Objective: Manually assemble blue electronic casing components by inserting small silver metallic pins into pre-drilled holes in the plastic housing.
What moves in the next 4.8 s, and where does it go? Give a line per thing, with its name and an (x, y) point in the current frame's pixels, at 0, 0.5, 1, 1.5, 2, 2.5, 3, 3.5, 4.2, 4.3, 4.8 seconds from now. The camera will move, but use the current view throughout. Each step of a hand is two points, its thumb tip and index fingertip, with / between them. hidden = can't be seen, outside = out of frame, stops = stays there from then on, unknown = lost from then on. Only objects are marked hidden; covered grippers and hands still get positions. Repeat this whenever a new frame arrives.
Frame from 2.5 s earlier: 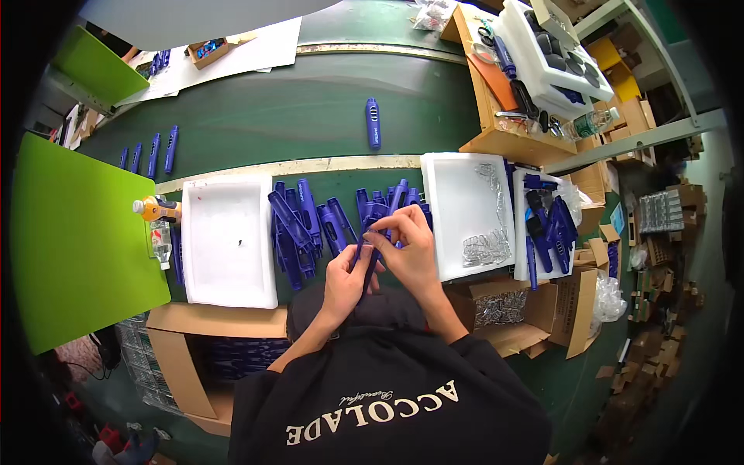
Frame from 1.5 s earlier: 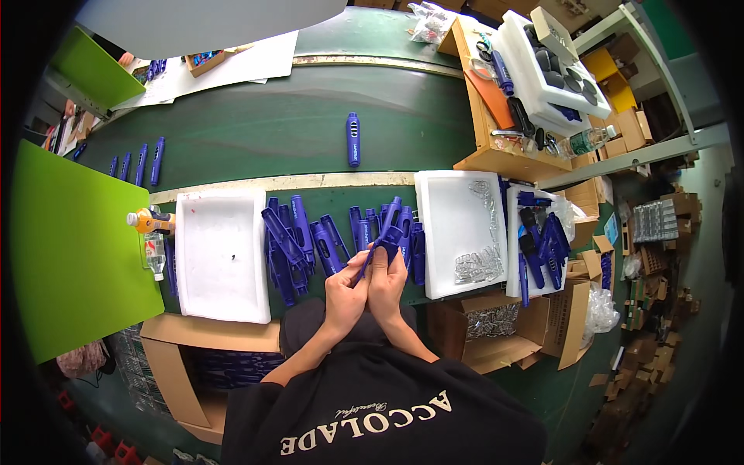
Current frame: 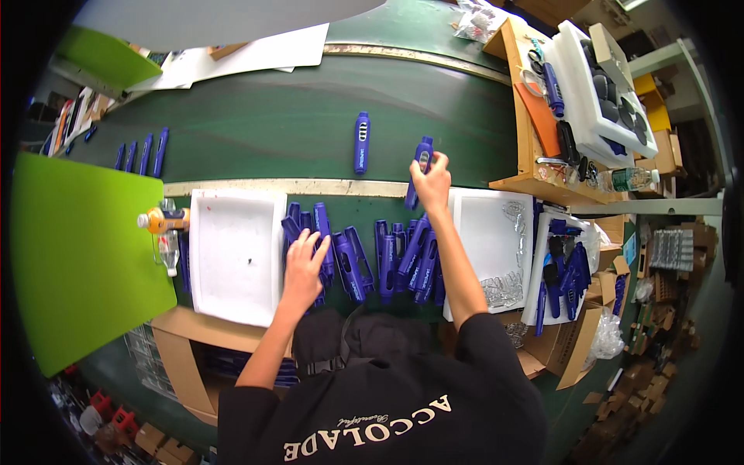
blue plastic casing: (418, 172) (416, 149) (390, 147) stops
blue plastic casing: (298, 241) (307, 258) (292, 294) (345, 290) (382, 306) (374, 288) (380, 300) (379, 300) (390, 303) (394, 300) (399, 292)
small silver insert: hidden hidden hidden (492, 289) (396, 302) (392, 310) (412, 296) (401, 304) hidden hidden hidden
left hand: (313, 267)/(327, 238) (303, 255)/(309, 248) (294, 291)/(297, 279) (347, 296)/(350, 275) (382, 320)/(389, 296) (382, 308)/(379, 290) (380, 315)/(382, 294) (380, 313)/(381, 293) (384, 301)/(386, 312) (385, 302)/(388, 309) (385, 300)/(388, 296)
right hand: (416, 162)/(433, 155) (409, 144)/(429, 135) (495, 257)/(500, 256) (489, 283)/(497, 283) (406, 293)/(412, 282) (391, 321)/(392, 298) (414, 299)/(419, 286) (414, 295)/(416, 285) (394, 293)/(407, 276) (397, 290)/(394, 276) (396, 286)/(389, 282)

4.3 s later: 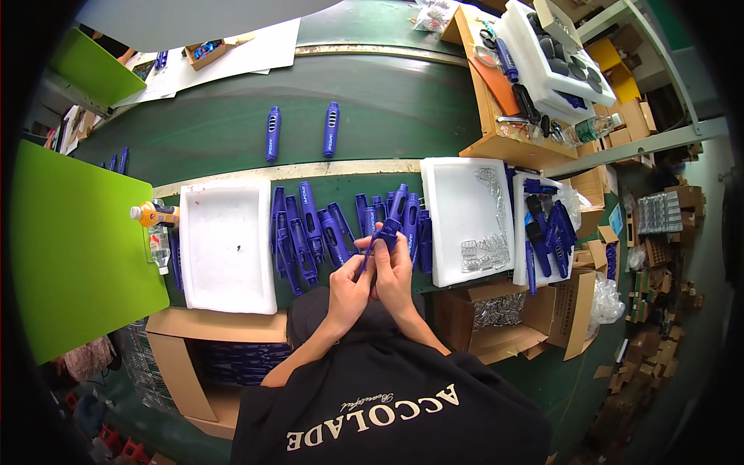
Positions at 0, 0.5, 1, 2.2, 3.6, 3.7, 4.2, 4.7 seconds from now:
blue plastic casing: (379, 246) (382, 237) (369, 233) (374, 124) (355, 126) stops
blue plastic casing: (310, 214) (310, 214) (310, 214) (311, 213) (351, 261) (353, 264) (359, 255) (363, 255)
small silver insert: hidden hidden hidden hidden (465, 246) (458, 240) (463, 236) (370, 255)
left hand: (371, 257)/(375, 266) (372, 257)/(374, 256) (378, 267)/(362, 228) (319, 230)/(301, 222) (347, 245)/(358, 240) (349, 246)/(361, 244) (358, 255)/(363, 247) (367, 270)/(368, 250)
right hand: (381, 242)/(377, 231) (380, 236)/(372, 236) (379, 236)/(377, 228) (365, 121)/(387, 108) (467, 241)/(475, 239) (465, 238)/(475, 237) (463, 235)/(470, 238) (380, 247)/(380, 241)

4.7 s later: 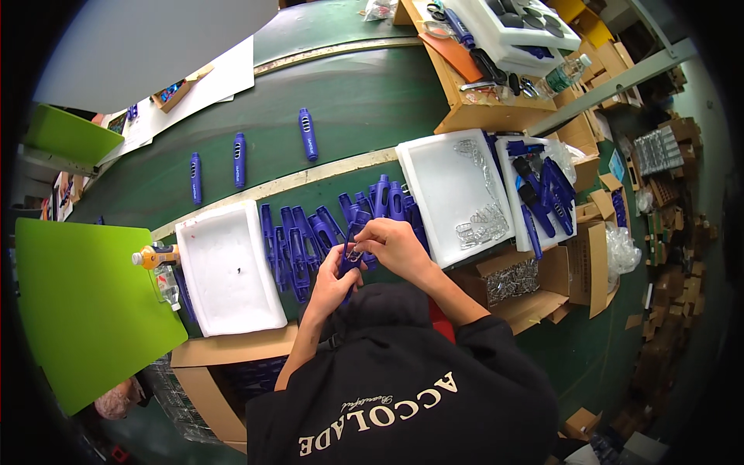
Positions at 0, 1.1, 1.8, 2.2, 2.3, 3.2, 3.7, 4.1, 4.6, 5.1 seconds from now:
blue plastic casing: (351, 253) (355, 235) (358, 226) (344, 224) (342, 223) (336, 137) (334, 114) (284, 129) stops
blue plastic casing: hidden (298, 258) (298, 258) (298, 258) (298, 258) (298, 258) (288, 257) (310, 264) (342, 269) (343, 268)
small silver insert: (355, 252) hidden hidden (358, 229) (358, 229) hidden hidden hidden hidden hidden
left hand: (358, 267)/(356, 248) (358, 252)/(361, 250) (367, 257)/(360, 233) (368, 262)/(347, 228) (368, 262)/(347, 229) (311, 251)/(291, 232) (290, 253)/(272, 245) (290, 259)/(286, 261) (349, 271)/(356, 265) (350, 269)/(350, 253)
right hand: (363, 242)/(362, 237) (362, 233)/(349, 235) (376, 217)/(368, 215) (370, 230)/(365, 222) (370, 229)/(365, 220) (340, 143)/(352, 134) (341, 134)/(349, 129) (345, 248)/(335, 239) (439, 215)/(440, 207) (432, 219)/(431, 215)

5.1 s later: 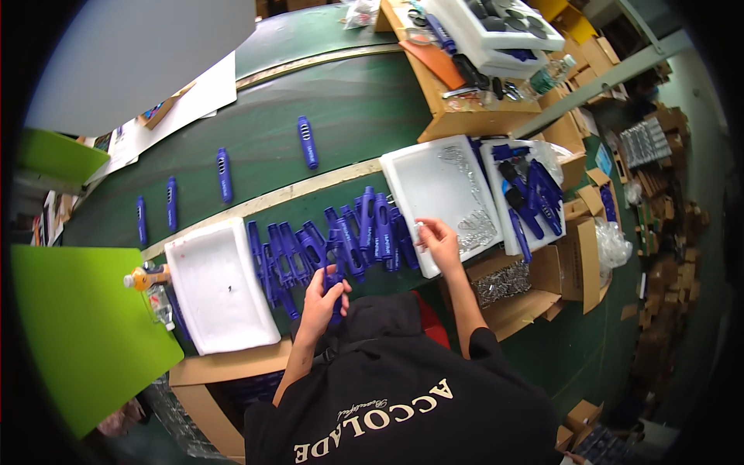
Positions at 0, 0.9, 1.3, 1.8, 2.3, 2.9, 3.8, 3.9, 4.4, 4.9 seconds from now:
blue plastic casing: (334, 282) (350, 250) (350, 250) (353, 254) (340, 241) (346, 139) (317, 144) stops
blue plastic casing: hidden (294, 251) (294, 251) (294, 251) (294, 251) (294, 251) (285, 295) (290, 303) (329, 269) (325, 269)
small silver insert: (418, 228) hidden hidden (349, 254) (339, 234) hidden hidden hidden hidden hidden
small silver insert: hidden hidden hidden hidden hidden hidden (463, 226) (463, 224) (430, 215) (347, 276)
left hand: (340, 284)/(339, 268) (344, 268)/(354, 272) (346, 269)/(343, 260) (356, 278)/(334, 242) (347, 262)/(320, 232) (289, 267)/(297, 244) (292, 311)/(280, 298) (303, 308)/(289, 296) (331, 272)/(328, 266) (335, 271)/(332, 259)
right hand: (420, 229)/(419, 225) (347, 248)/(338, 244) (345, 245)/(339, 238) (356, 252)/(352, 243) (336, 243)/(350, 223) (337, 135)/(351, 127) (461, 232)/(467, 228) (462, 227)/(467, 225) (434, 214)/(434, 207) (353, 283)/(352, 276)

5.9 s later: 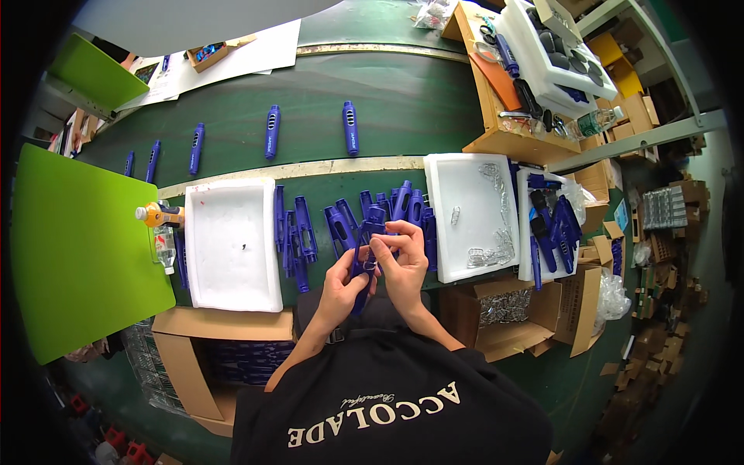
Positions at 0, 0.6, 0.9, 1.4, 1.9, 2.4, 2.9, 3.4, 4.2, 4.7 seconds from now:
blue plastic casing: (365, 256) (365, 250) (375, 234) (371, 237) (367, 237) (372, 234) (369, 234) (367, 229) (361, 231) (370, 233)
small silver insert: (370, 263) (365, 251) hidden hidden hidden hidden hidden hidden hidden (372, 242)
left hand: (366, 272)/(372, 248) (369, 265)/(372, 252) (371, 253)/(376, 258) (382, 251)/(382, 237) (378, 248)/(376, 237) (371, 255)/(374, 248) (369, 255)/(370, 243) (365, 253)/(365, 241) (365, 251)/(363, 229) (374, 263)/(363, 231)
right hand: (374, 244)/(378, 237) (369, 240)/(372, 238) (378, 235)/(389, 223) (390, 227)/(378, 226) (384, 223)/(373, 225) (376, 232)/(366, 236) (374, 233)/(365, 236) (370, 231)/(364, 234) (378, 224)/(373, 217) (386, 234)/(378, 231)

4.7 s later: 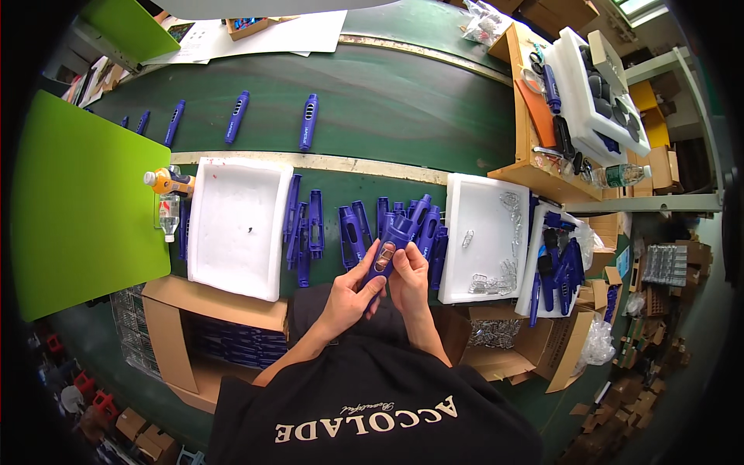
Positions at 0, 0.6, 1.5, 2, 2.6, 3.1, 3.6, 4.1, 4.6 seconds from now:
blue plastic casing: (387, 252) (375, 123) (366, 124) stops
blue plastic casing: (351, 234) (351, 234) (381, 230) (377, 222) (383, 245) (389, 240) (397, 241) (415, 237) (421, 234)
small silver insert: (467, 239) (467, 239) (466, 238) (450, 249) (407, 242) (400, 242) hidden hidden hidden
left hand: (383, 278)/(377, 242) (379, 140)/(364, 137) (373, 243)/(391, 234) (366, 231)/(370, 218) (383, 250)/(373, 236) (379, 245)/(382, 234) (387, 251)/(387, 256) (394, 253)/(394, 257) (402, 253)/(406, 243)
right hand: (400, 251)/(393, 246) (473, 257)/(473, 252) (463, 241)/(475, 235) (460, 247)/(459, 240) (417, 236)/(418, 234) (411, 237)/(413, 234) (397, 240)/(408, 233) (413, 237)/(406, 234) (416, 234)/(412, 234)

